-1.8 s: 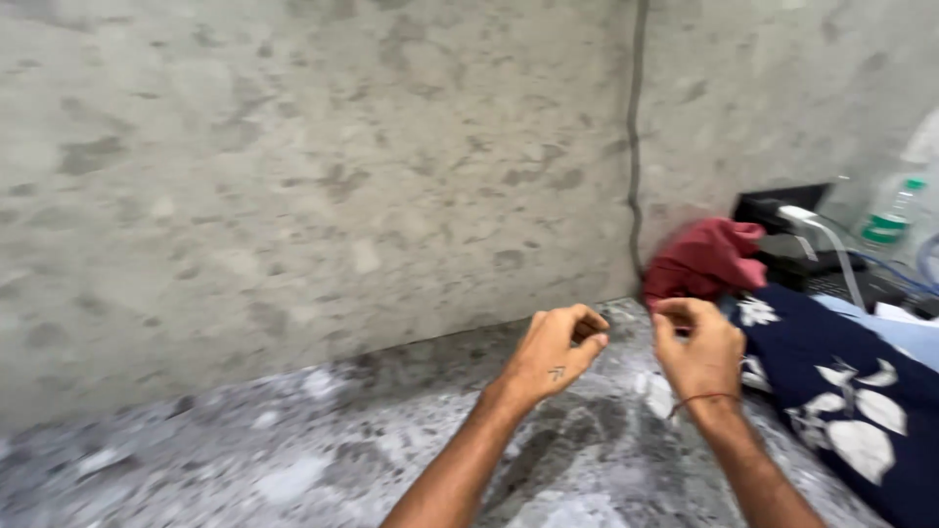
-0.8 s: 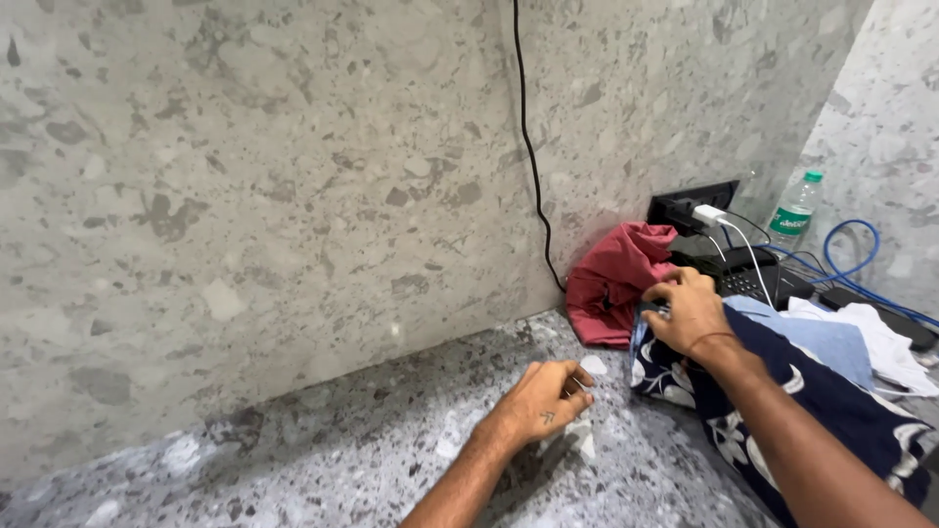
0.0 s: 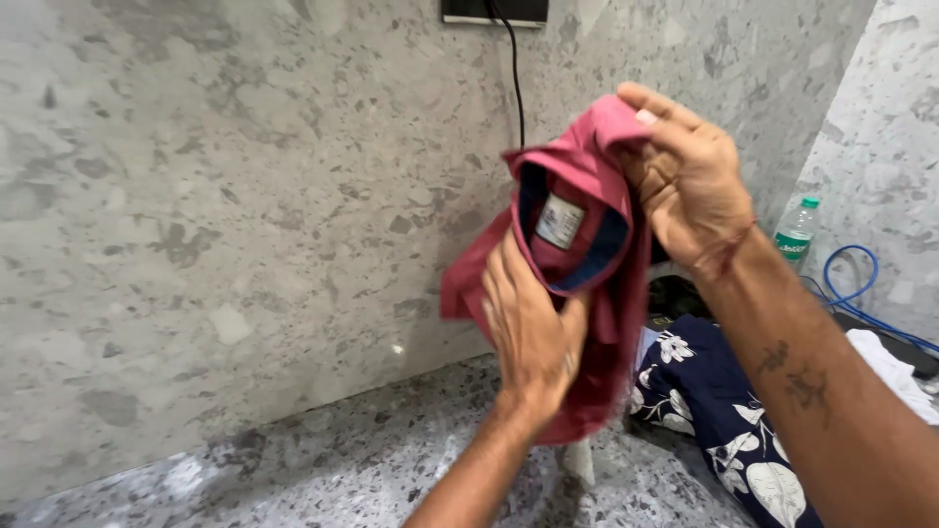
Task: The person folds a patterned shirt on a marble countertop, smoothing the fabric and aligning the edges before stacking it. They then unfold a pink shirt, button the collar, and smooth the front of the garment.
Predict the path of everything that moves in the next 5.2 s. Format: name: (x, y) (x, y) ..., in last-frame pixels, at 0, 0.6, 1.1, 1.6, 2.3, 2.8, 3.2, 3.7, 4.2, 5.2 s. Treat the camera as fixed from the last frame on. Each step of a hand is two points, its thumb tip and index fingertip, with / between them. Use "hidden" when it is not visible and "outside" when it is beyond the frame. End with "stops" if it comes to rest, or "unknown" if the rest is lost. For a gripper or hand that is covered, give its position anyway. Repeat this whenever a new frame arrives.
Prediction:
pink button-up shirt: (594, 293) (440, 321) outside outside outside outside outside outside outside outside
left hand: (581, 281)/(510, 224) outside/(299, 48) outside outside outside outside outside outside outside outside
right hand: (642, 123)/(628, 95) (631, 51)/(627, 49) outside (294, 508)/(325, 491) outside outside (410, 460)/(409, 499) (446, 392)/(436, 428) (470, 395)/(479, 378) (463, 407)/(479, 410)

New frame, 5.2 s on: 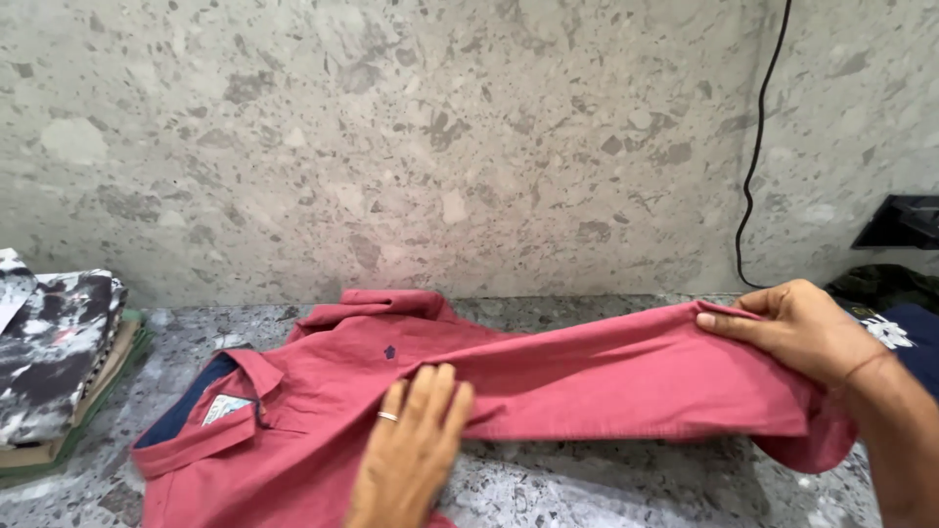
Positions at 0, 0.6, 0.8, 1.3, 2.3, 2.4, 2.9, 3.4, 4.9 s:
pink button-up shirt: (491, 393) (491, 414) (485, 401) (551, 399) (531, 439) (528, 440) (489, 437) (475, 442) (476, 466)
left hand: (452, 435)/(465, 385) (435, 393)/(432, 360) (365, 399)/(367, 367) (280, 477)/(333, 466) (374, 300)/(387, 273) (395, 300)/(409, 249) (406, 423)/(363, 360) (387, 421)/(357, 361) (608, 450)/(605, 447)
right hand: (707, 312)/(716, 321) (582, 410)/(559, 354) (674, 329)/(652, 305) (830, 360)/(775, 360) (648, 328)/(646, 321) (623, 307)/(626, 296) (584, 393)/(593, 352) (600, 373)/(604, 340) (621, 466)/(627, 449)

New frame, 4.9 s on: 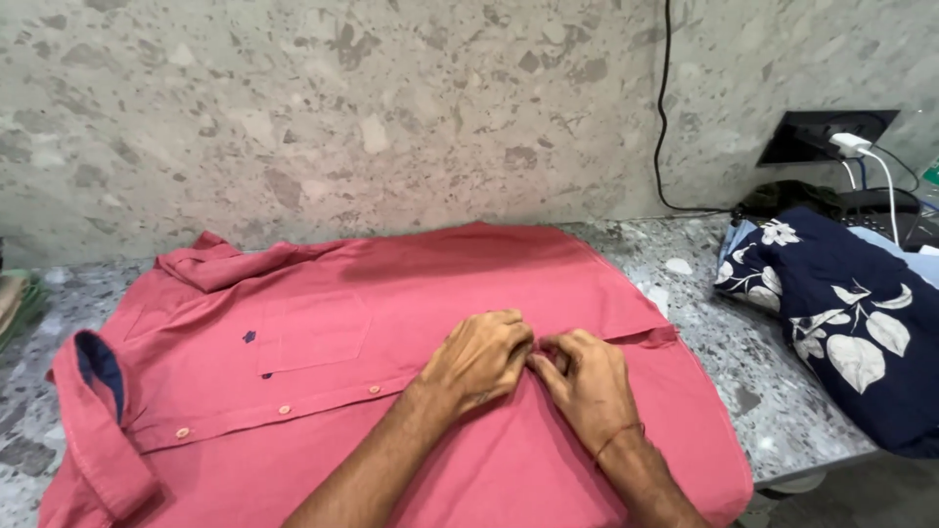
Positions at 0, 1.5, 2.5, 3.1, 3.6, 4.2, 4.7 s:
pink button-up shirt: (396, 374) (401, 363) (423, 334) (420, 347) (415, 351) (409, 356) (389, 334)
left hand: (523, 348)/(521, 346) (521, 351)/(524, 349) (599, 320)/(593, 322) (596, 327)/(598, 325) (592, 331)/(598, 326) (585, 331)/(579, 310) (477, 377)/(468, 359)
right hand: (535, 361)/(541, 347) (537, 365)/(540, 360) (605, 342)/(619, 331) (614, 341)/(621, 338) (615, 348)/(622, 347) (629, 355)/(636, 350) (534, 364)/(526, 354)

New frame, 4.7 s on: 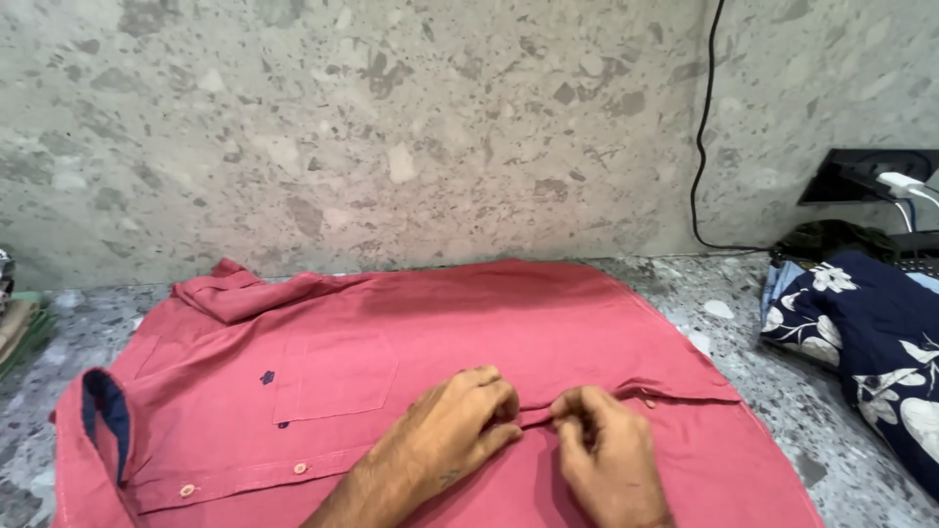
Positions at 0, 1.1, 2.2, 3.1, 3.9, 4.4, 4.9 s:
pink button-up shirt: (418, 381) (414, 376) (413, 381) (416, 409) (412, 415) (418, 435) (417, 433)
left hand: (516, 435)/(504, 413) (482, 408)/(478, 406) (496, 420)/(487, 408) (387, 444)/(386, 438) (378, 425)/(368, 416) (298, 483)/(288, 465) (279, 457)/(275, 447)
right hand: (574, 419)/(565, 408) (513, 425)/(520, 427) (519, 435)/(527, 432) (416, 460)/(420, 445) (425, 457)/(423, 448) (328, 492)/(336, 476) (311, 492)/(314, 456)

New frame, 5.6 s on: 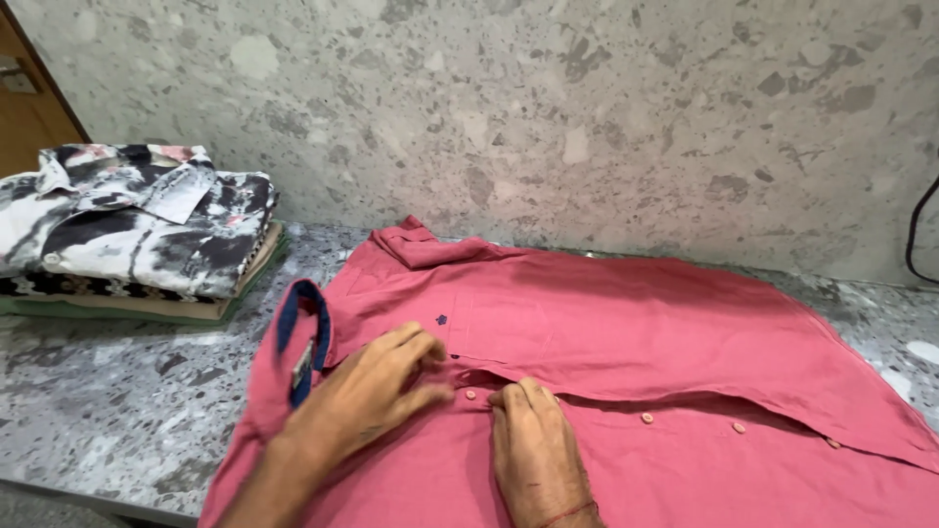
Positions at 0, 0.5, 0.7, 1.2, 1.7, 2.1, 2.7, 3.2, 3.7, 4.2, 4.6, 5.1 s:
pink button-up shirt: (580, 396) (531, 395) (521, 391) (517, 388) (526, 379) (527, 366) (532, 376) (534, 379) (536, 376) (538, 382) (534, 382) (530, 382)
left hand: (444, 388)/(431, 361) (361, 387)/(350, 381) (362, 399)/(352, 395) (375, 398)/(354, 394) (366, 390)/(355, 400) stops
right hand: (496, 409)/(495, 402) (416, 395)/(424, 376) (380, 390)/(384, 373) (399, 380)/(387, 373) (382, 371)/(381, 366) (374, 374)/(377, 370) (375, 382)/(373, 370) (371, 380)/(381, 373) (373, 387)/(383, 378) (374, 381)/(379, 366) (377, 385)/(388, 383) (388, 377)/(382, 372)

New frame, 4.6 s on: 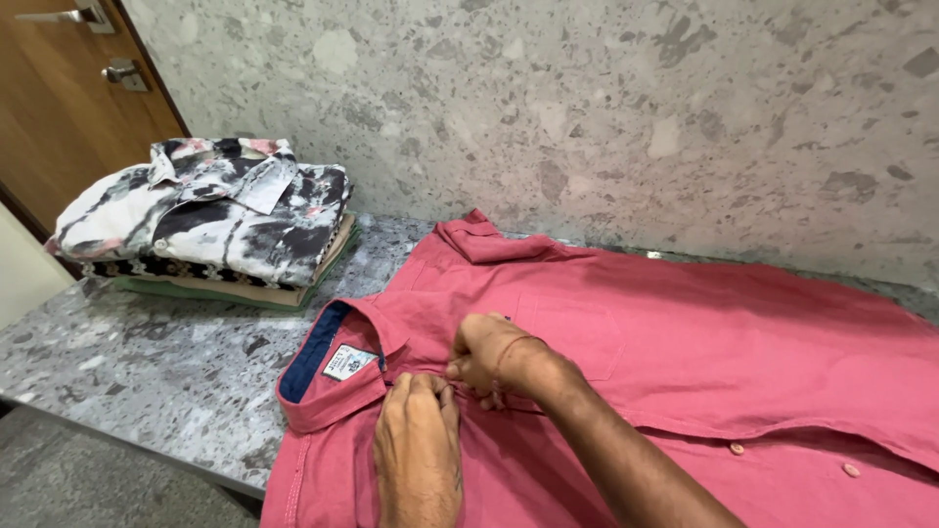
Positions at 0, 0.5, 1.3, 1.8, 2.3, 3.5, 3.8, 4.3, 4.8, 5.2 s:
pink button-up shirt: (616, 389) (613, 389) (591, 389) (590, 391) (587, 395) (637, 425) (640, 434) (648, 437) (619, 429) (567, 397)
left hand: (445, 388)/(437, 389) (446, 385)/(439, 387) (370, 369)/(348, 339) (372, 361)/(367, 364) (358, 363)/(358, 356) (501, 348)/(490, 298) (567, 427)/(536, 349) (517, 303)/(523, 222) (568, 333)/(532, 285) (529, 313)/(466, 276)
right hand: (451, 376)/(461, 375) (462, 369)/(456, 364) (379, 345)/(406, 354) (393, 359)/(405, 359) (418, 326)/(425, 330) (771, 376)/(790, 326) (748, 414)/(763, 345) (785, 463)/(789, 379) (655, 352)/(666, 320) (562, 286)/(573, 270)

